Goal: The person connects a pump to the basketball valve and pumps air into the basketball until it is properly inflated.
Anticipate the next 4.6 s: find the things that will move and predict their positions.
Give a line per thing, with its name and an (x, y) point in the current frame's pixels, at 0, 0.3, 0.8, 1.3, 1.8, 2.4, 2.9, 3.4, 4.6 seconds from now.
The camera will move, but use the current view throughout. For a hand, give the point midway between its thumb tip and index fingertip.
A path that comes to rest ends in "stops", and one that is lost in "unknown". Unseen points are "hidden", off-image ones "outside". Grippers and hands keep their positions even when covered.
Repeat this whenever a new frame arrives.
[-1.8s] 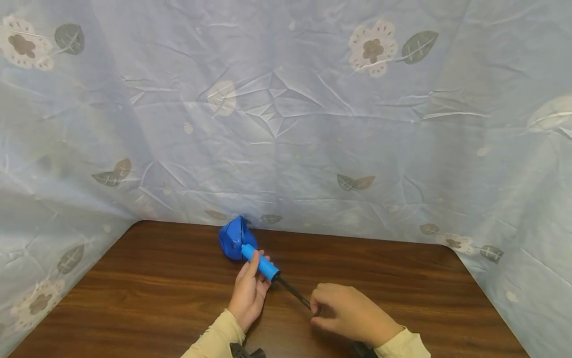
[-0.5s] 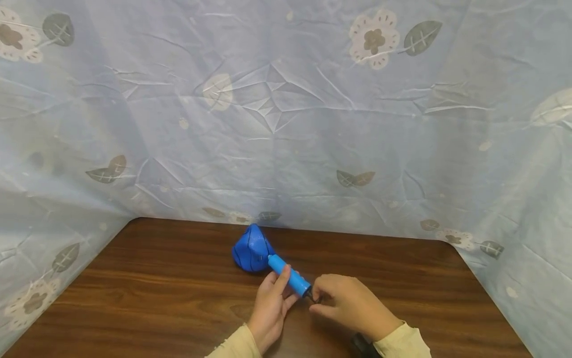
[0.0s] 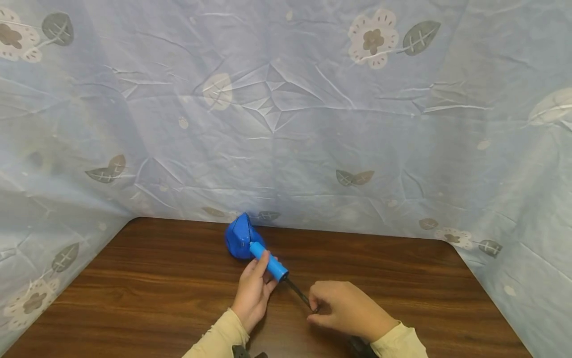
blue hand pump with black plunger: (273, 265) (266, 262) (267, 260) (280, 269) (295, 278) (286, 270) (263, 259) (263, 261) (291, 275)
small blue basketball: (243, 237) (240, 234) (236, 234) (237, 242) (251, 247) (248, 244) (232, 235) (228, 237) (250, 247)
left hand: (268, 251) (261, 247) (259, 248) (275, 257) (290, 266) (279, 257) (256, 247) (256, 247) (287, 262)
right hand: (311, 313) (311, 318) (315, 306) (317, 302) (315, 301) (315, 303) (318, 305) (316, 305) (312, 301)

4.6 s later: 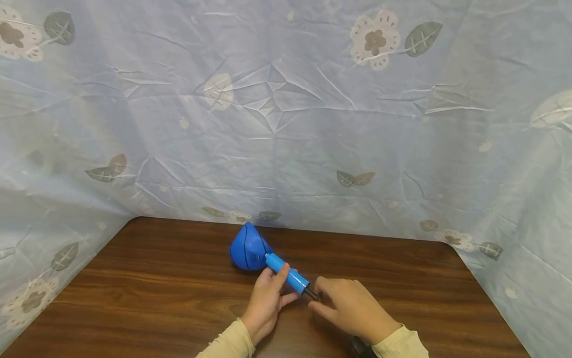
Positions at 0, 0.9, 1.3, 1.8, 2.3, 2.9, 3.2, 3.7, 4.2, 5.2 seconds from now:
blue hand pump with black plunger: (291, 276) (262, 260) (263, 261) (274, 267) (294, 278) (292, 274) (285, 269) (266, 258) (282, 272) (277, 266)
small blue basketball: (250, 248) (229, 236) (226, 238) (230, 244) (249, 249) (248, 248) (244, 245) (228, 240) (233, 248) (230, 250)
left hand: (287, 263) (256, 248) (258, 249) (270, 256) (289, 265) (286, 262) (279, 257) (257, 247) (275, 260) (267, 252)
right hand: (312, 302) (317, 304) (318, 303) (317, 301) (315, 303) (312, 293) (317, 298) (324, 293) (318, 297) (323, 294)

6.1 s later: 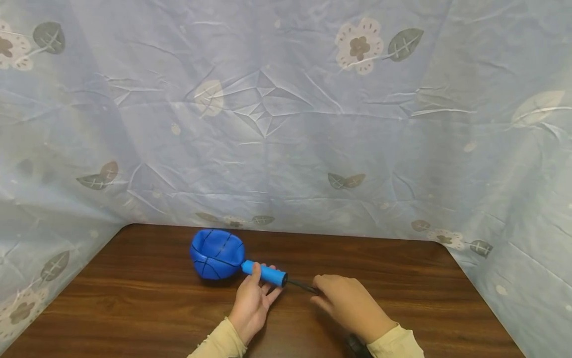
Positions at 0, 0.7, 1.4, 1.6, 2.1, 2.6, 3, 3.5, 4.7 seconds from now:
blue hand pump with black plunger: (268, 274) (284, 281) (264, 266) (258, 262) (268, 276) (285, 290) (284, 283) (263, 267) (287, 281)
small blue basketball: (217, 254) (232, 257) (215, 257) (210, 255) (214, 258) (233, 262) (232, 257) (215, 255) (238, 257)
left hand: (258, 262) (278, 267) (253, 250) (248, 247) (260, 262) (278, 272) (279, 267) (256, 253) (278, 265)
right hand: (313, 296) (305, 300) (320, 298) (323, 296) (315, 306) (307, 312) (306, 307) (313, 303) (309, 304)

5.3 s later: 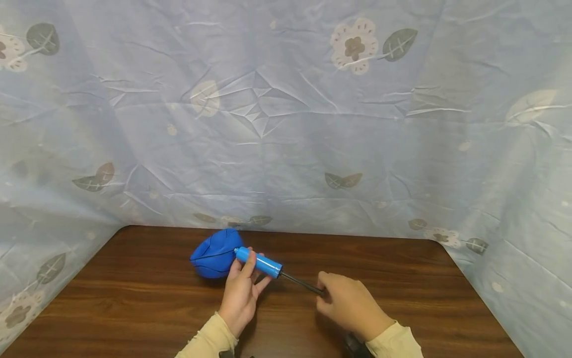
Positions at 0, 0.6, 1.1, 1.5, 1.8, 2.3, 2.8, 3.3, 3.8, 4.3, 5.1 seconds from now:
blue hand pump with black plunger: (263, 264) (268, 272) (285, 285) (273, 272) (258, 262) (273, 276) (284, 282) (260, 263) (270, 276) (286, 286) (256, 262)
small blue basketball: (217, 254) (216, 253) (233, 259) (224, 257) (211, 253) (221, 253) (232, 258) (215, 254) (218, 256) (235, 259) (211, 252)
left hand: (251, 249) (256, 258) (276, 269) (263, 257) (248, 248) (264, 261) (277, 267) (251, 249) (262, 261) (277, 270) (248, 249)
right hand: (319, 296) (314, 298) (305, 304) (314, 299) (320, 293) (316, 304) (307, 303) (321, 293) (326, 302) (306, 307) (319, 293)

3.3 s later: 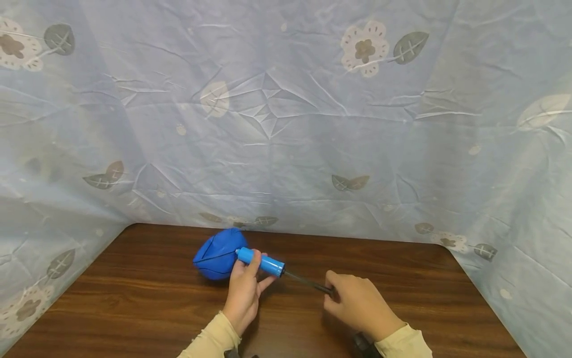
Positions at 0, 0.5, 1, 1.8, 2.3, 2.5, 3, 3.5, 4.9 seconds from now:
blue hand pump with black plunger: (265, 264) (275, 276) (291, 287) (262, 263) (271, 271) (280, 280) (288, 285) (275, 272) (291, 287)
small blue basketball: (221, 254) (224, 256) (240, 259) (217, 252) (222, 252) (230, 255) (239, 259) (227, 256) (240, 259)
left hand: (257, 250) (267, 262) (283, 271) (254, 249) (264, 259) (272, 266) (281, 269) (267, 258) (283, 272)
right hand: (326, 295) (331, 304) (311, 309) (325, 295) (323, 303) (316, 305) (311, 305) (319, 300) (313, 309)

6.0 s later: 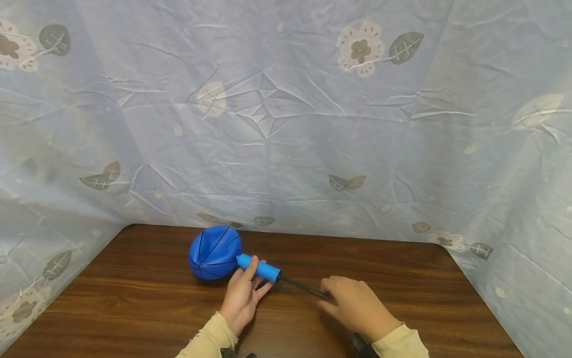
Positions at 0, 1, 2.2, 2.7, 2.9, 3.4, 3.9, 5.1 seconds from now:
blue hand pump with black plunger: (262, 268) (288, 286) (260, 266) (268, 274) (274, 278) (288, 286) (281, 278) (276, 275)
small blue basketball: (215, 253) (237, 260) (214, 248) (218, 252) (226, 254) (236, 261) (233, 259) (226, 254)
left hand: (254, 256) (281, 271) (252, 251) (260, 259) (267, 263) (281, 270) (269, 260) (266, 260)
right hand: (320, 304) (310, 306) (318, 302) (317, 304) (313, 307) (308, 307) (312, 302) (314, 304)

